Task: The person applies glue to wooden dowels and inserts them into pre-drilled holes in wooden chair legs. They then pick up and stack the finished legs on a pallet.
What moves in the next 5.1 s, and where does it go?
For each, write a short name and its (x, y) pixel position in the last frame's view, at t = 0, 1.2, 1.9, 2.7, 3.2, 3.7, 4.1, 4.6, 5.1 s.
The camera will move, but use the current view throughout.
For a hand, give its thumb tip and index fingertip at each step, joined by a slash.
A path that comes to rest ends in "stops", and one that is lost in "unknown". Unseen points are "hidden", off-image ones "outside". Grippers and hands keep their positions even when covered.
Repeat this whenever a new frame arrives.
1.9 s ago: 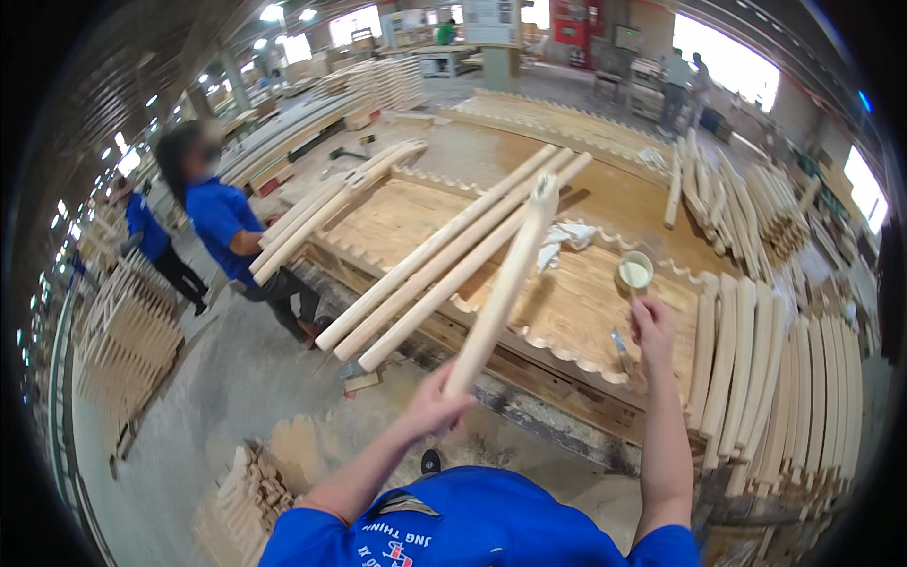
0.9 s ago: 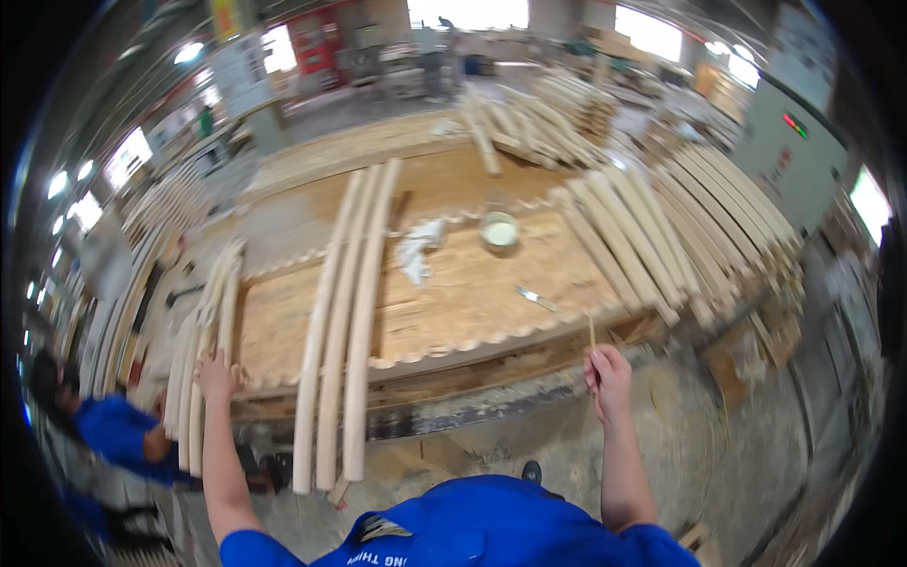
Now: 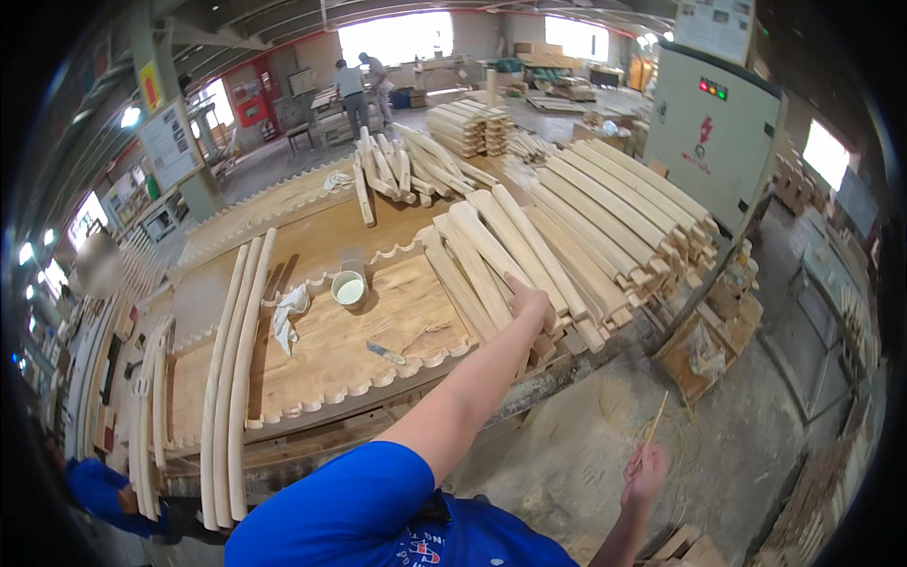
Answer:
thin wooden glue stick: (656, 422) (366, 287) (376, 288) (325, 304) (321, 316) (328, 326) (323, 321) (294, 313) (299, 303)
curved slotted wooden chair leg: (516, 251) (306, 408) (308, 412) (309, 409) (309, 409) (308, 407) (307, 407) (305, 406) (305, 398)
left hand: (540, 293)/(501, 279) (342, 459)/(332, 435) (342, 469)/(342, 455) (345, 476)/(350, 469) (342, 475)/(350, 468) (343, 477)/(351, 469) (345, 474)/(350, 466) (358, 477)/(336, 459) (359, 475)/(334, 457)
right hand: (647, 445)/(641, 446) (373, 278)/(375, 276) (389, 288)/(394, 285) (345, 300)/(353, 303) (335, 309)/(344, 308) (342, 318)/(348, 315) (339, 311)/(350, 309) (300, 299)/(309, 297) (309, 295)/(315, 294)

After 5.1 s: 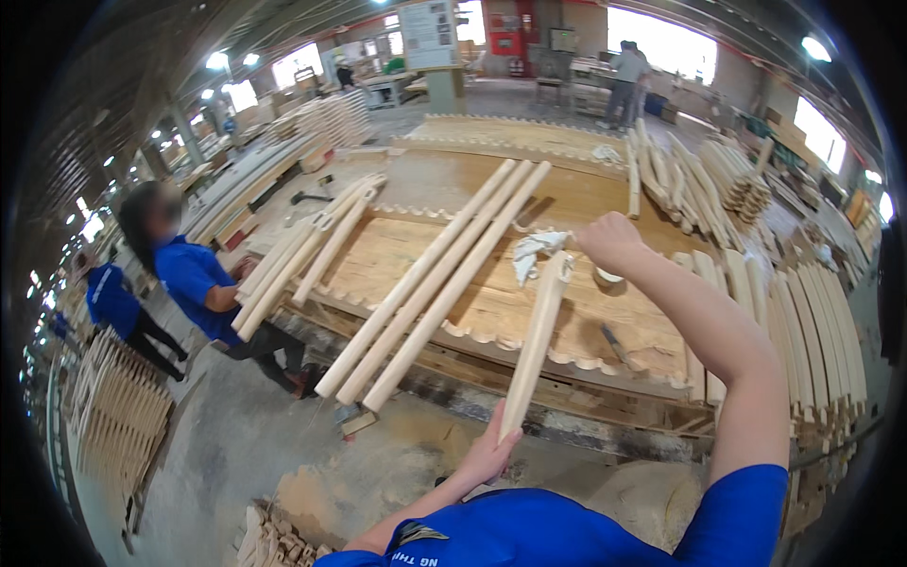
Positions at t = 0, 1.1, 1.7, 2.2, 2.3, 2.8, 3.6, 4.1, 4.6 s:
thin wooden glue stick: (572, 249) (582, 268) (581, 257) (589, 262) (585, 264) (595, 267) (575, 285) (576, 284) (604, 273)
right hand: (588, 249)/(592, 251) (603, 278)/(608, 282) (602, 253)/(600, 255) (608, 258)/(612, 259) (603, 261)/(607, 260) (619, 273)/(622, 277) (595, 290)/(601, 292) (595, 291)/(601, 294) (600, 279)/(603, 286)

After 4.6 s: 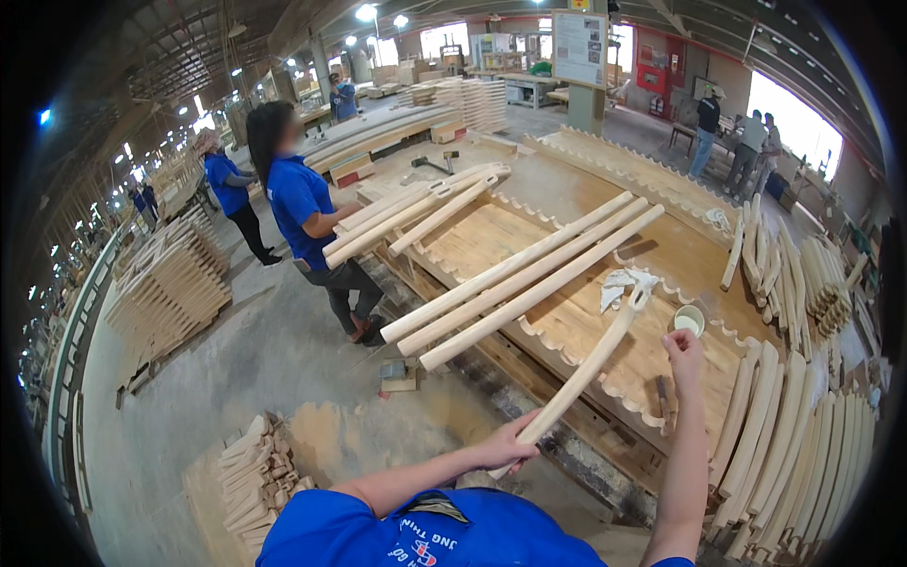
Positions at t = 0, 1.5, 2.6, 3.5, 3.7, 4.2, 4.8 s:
thin wooden glue stick: (673, 327) (633, 419) (616, 407) outside outside outside outside
curved slotted wooden chair leg: (584, 371) (460, 222) stops
curved slotted wooden chair leg: hidden hidden (764, 409) (798, 429) (795, 442) (785, 441) (789, 430)
left hand: (535, 451)/(544, 406) (418, 250)/(416, 235) (429, 254)/(428, 231) (754, 506)/(766, 490) (757, 515)/(766, 491) (778, 449)/(766, 436) (751, 507)/(761, 496)
right hand: (668, 332)/(668, 339) (634, 422)/(628, 426) (609, 414)/(607, 419) outside outside outside outside

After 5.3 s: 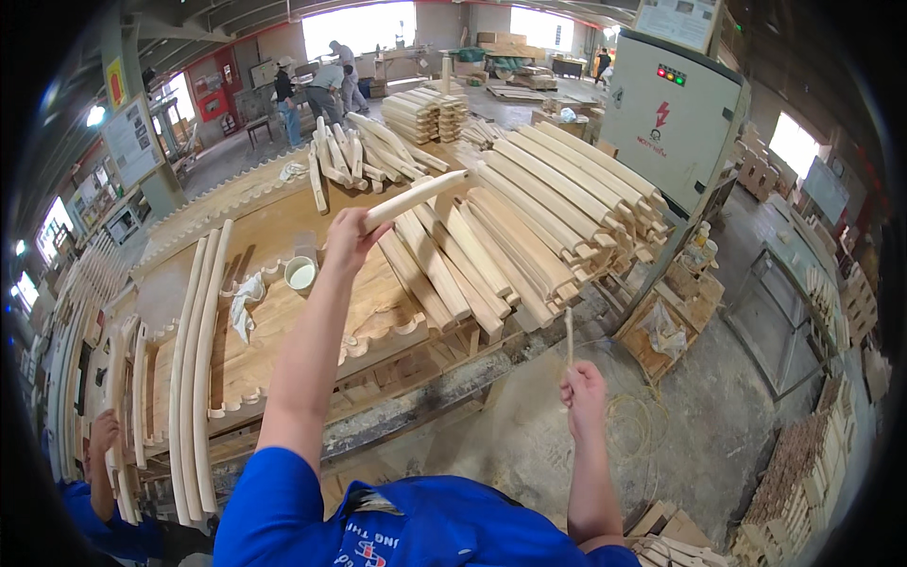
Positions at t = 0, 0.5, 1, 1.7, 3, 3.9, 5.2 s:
thin wooden glue stick: (570, 344) (394, 247) (319, 268) (332, 272) (271, 291) (274, 298) (245, 284)
curved slotted wooden chair leg: (411, 198) (262, 294) (269, 391) stops
left hand: (366, 206)/(366, 209) (293, 391)/(269, 359) (313, 474)/(296, 450) (326, 471)/(317, 456) (317, 461)/(326, 467) (316, 463)/(325, 470) (319, 471)/(292, 453)
right hand: (570, 369)/(570, 372) (421, 246)/(428, 248) (325, 252)/(328, 252) (343, 269)/(348, 266) (290, 284)/(302, 287) (288, 293)/(295, 291) (255, 288)/(261, 290)

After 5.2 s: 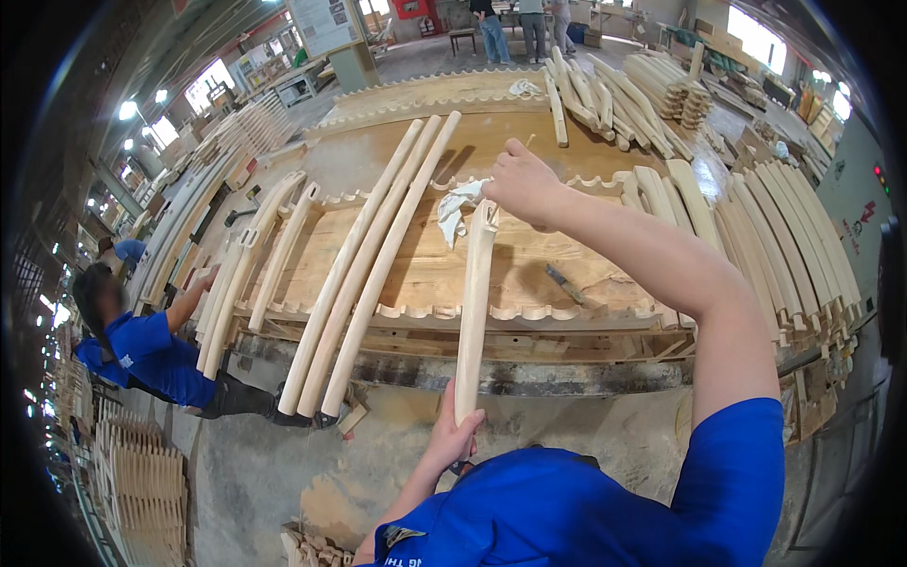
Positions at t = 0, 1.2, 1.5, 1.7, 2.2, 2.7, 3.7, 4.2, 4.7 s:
thin wooden glue stick: (489, 187) (515, 201) (505, 194) (503, 202) (519, 195) (521, 205) (523, 224) (512, 215) (504, 209)
right hand: (501, 197)/(506, 201) (536, 190)/(539, 192) (518, 183)/(521, 188) (514, 194)/(515, 199) (537, 181)/(538, 186) (552, 192)/(552, 193) (541, 234)/(547, 233) (532, 223)/(538, 222) (529, 219)/(536, 218)

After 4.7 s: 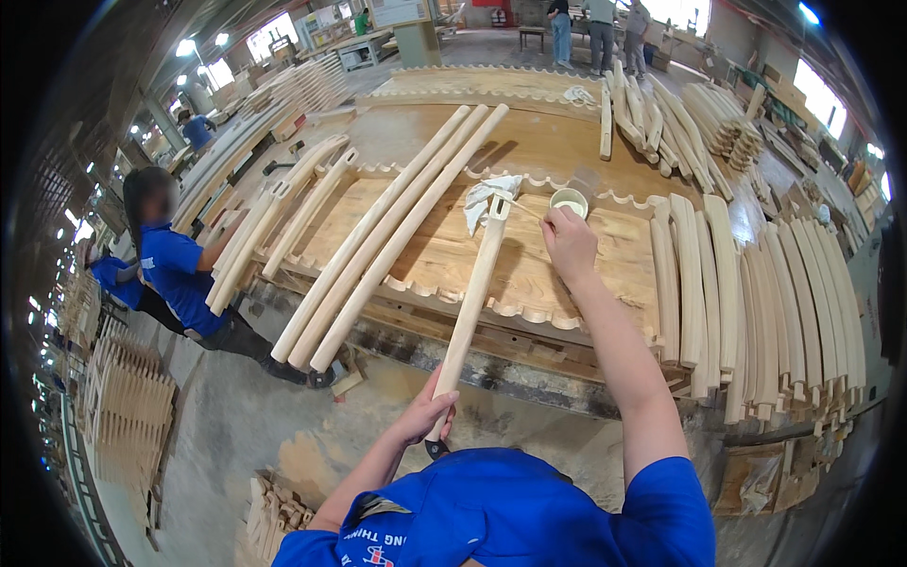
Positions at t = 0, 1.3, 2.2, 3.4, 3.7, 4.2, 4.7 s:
thin wooden glue stick: (520, 207) (588, 333) (685, 431) (568, 242) hidden hidden hidden
curved slotted wooden chair leg: (473, 298) (294, 195) (294, 208) stops
left hand: (457, 397)/(447, 364) (276, 242)/(276, 229) (506, 267)/(518, 245) (380, 425)/(378, 407) (387, 462)/(382, 434) (323, 561)/(327, 563) outside
right hand: (543, 222)/(550, 222) (613, 333)/(605, 334) (663, 454)/(659, 451) (570, 269)/(573, 257) (468, 441)/(470, 435) (363, 473)/(363, 464) (396, 467)/(392, 459)

